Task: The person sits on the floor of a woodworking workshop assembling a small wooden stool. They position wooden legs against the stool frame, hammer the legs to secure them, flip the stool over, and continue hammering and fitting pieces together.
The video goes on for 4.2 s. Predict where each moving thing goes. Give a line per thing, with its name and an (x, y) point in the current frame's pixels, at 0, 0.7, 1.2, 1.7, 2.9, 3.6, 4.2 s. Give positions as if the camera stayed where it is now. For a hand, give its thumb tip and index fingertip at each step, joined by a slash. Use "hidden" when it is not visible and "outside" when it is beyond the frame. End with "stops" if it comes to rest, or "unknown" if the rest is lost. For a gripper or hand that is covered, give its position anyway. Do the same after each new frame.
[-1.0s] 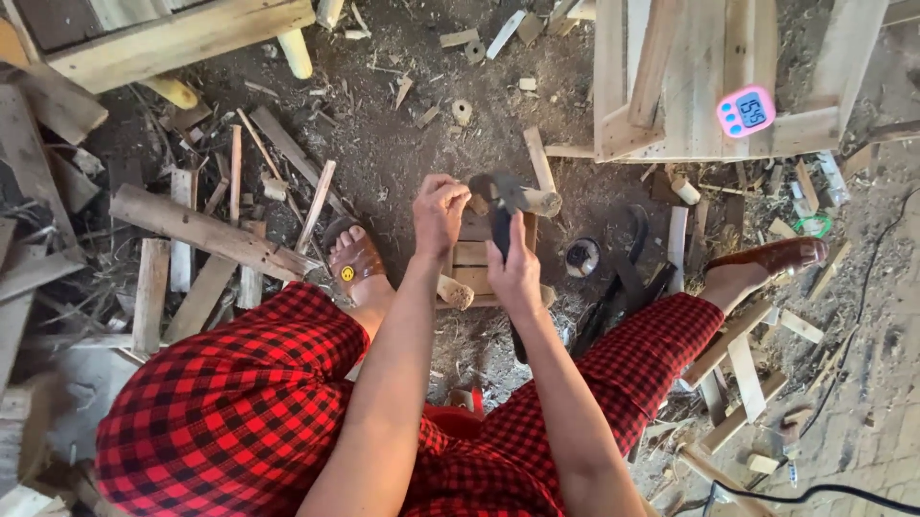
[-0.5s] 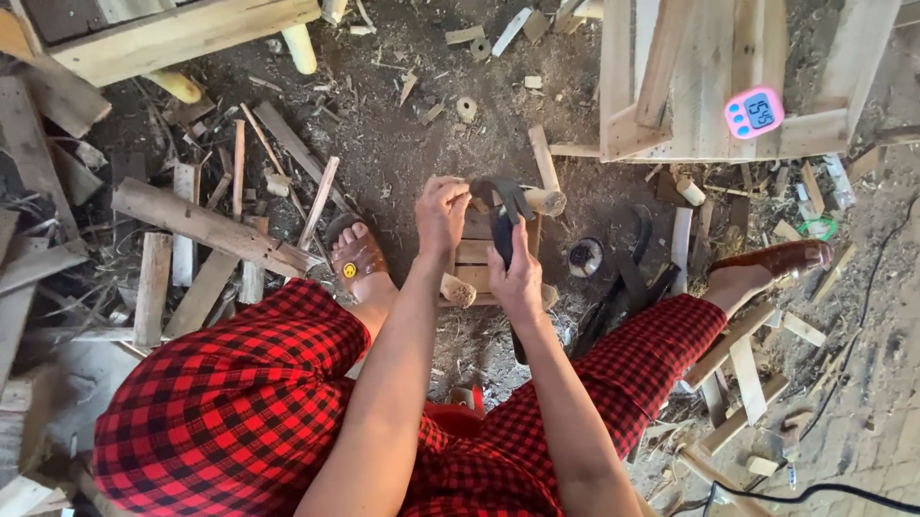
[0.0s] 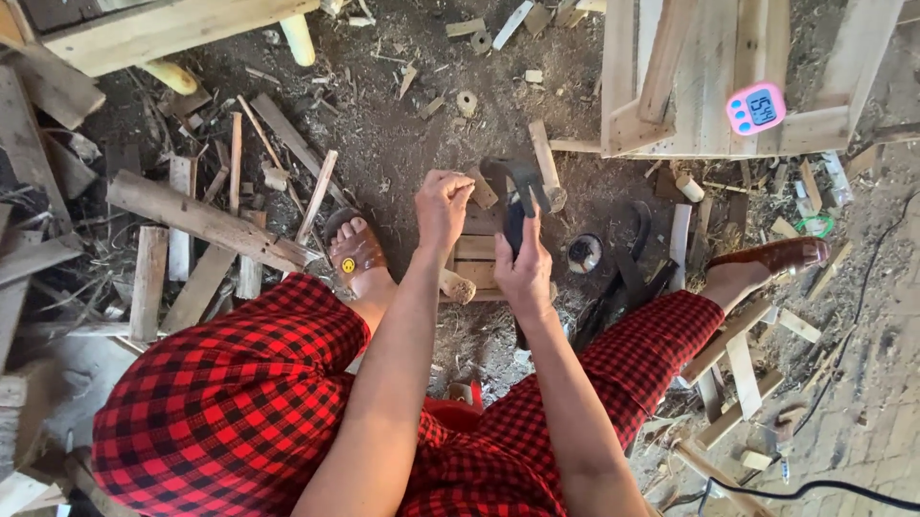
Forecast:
claw hammer with black handle: (515, 215) (503, 209) (509, 210) (514, 199) (520, 208) (494, 207) (500, 213)
left hand: (471, 188)/(472, 183) (458, 183)/(464, 166) (470, 187)/(471, 174) (470, 192)/(458, 161) (464, 191)/(461, 165) (457, 190)/(459, 165) (449, 190)/(457, 173)
right hand: (496, 232)/(524, 195) (497, 231)/(521, 192) (498, 234)/(522, 195) (495, 222)/(525, 182) (504, 227)/(524, 192) (491, 239)/(505, 221) (487, 238)/(510, 210)

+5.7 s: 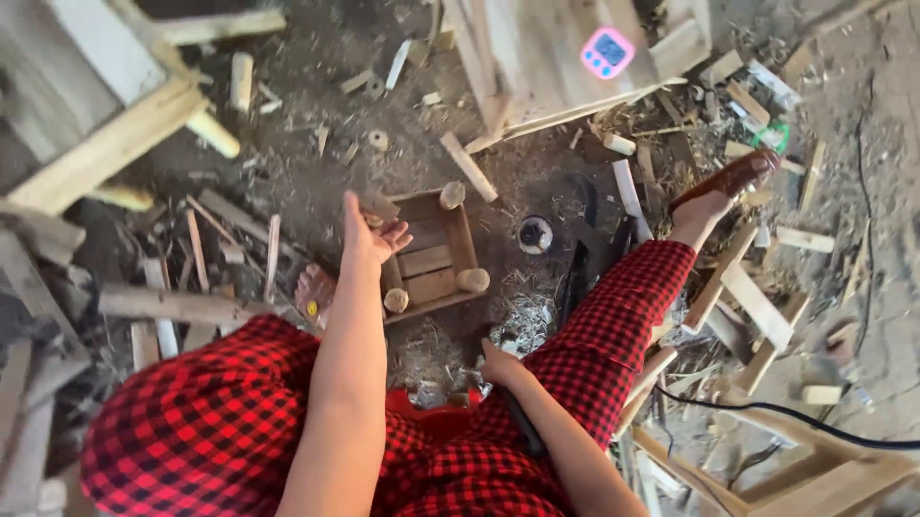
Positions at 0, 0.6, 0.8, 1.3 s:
claw hammer with black handle: (507, 398) (492, 410) (489, 403) (487, 392)
small wooden stool: (425, 254) (474, 207) (477, 265) (448, 242)
left hand: (350, 189)/(369, 208) (418, 247)/(400, 204) (419, 317)/(422, 270) (403, 282)/(393, 275)

